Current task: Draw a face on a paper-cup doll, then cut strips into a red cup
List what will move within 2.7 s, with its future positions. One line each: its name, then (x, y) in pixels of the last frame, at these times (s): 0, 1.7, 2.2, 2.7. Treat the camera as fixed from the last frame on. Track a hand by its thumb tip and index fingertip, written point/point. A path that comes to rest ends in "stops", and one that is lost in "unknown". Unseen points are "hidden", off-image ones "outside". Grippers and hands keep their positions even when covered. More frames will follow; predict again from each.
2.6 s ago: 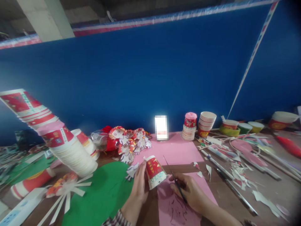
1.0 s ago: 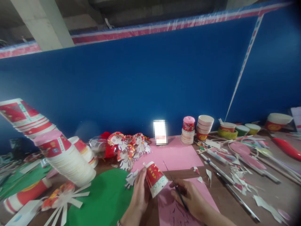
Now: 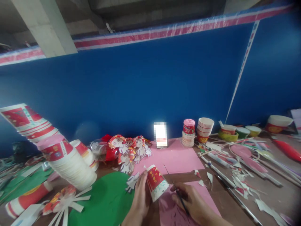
black-handled scissors: (176, 190) (178, 187) (177, 186) (177, 183)
right hand: (174, 197)/(171, 194) (174, 195)/(171, 190) (172, 192)/(171, 188) (171, 188)/(171, 185)

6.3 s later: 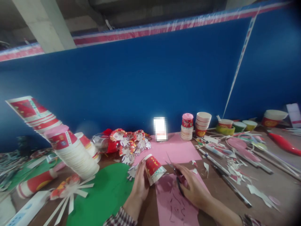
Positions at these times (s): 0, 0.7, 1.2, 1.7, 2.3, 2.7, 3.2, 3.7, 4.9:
red paper cup: hidden (153, 168) (151, 169) (148, 167) (148, 168) (147, 168) (149, 168) (153, 169) (156, 171)
black-handled scissors: (176, 176) (176, 176) (174, 183) (172, 198) (172, 202) (172, 202) (173, 198) (174, 195) (175, 195)
right hand: (177, 180)/(173, 164) (175, 182)/(174, 173) (172, 192)/(170, 184) (172, 212)/(171, 205) (172, 218)/(169, 208) (172, 217)/(172, 209) (171, 209)/(168, 203) (171, 204)/(168, 199) (169, 202)/(168, 198)

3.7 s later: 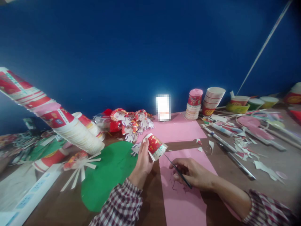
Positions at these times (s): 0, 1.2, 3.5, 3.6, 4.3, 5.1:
red paper cup: (156, 147) (159, 149) (161, 151) (161, 151) (163, 152) (165, 152)
black-handled scissors: (177, 169) (178, 170) (176, 164) stops
left hand: (148, 139)/(151, 138) (149, 140)/(153, 140) (151, 142)/(155, 139) (152, 142)/(155, 139) (154, 142)/(157, 141) (157, 142)/(159, 142)
right hand: (173, 177)/(171, 172) (172, 175)/(171, 171) (171, 173)/(175, 174) (171, 173)/(175, 173) (171, 171)/(175, 171) (171, 169)/(174, 171)

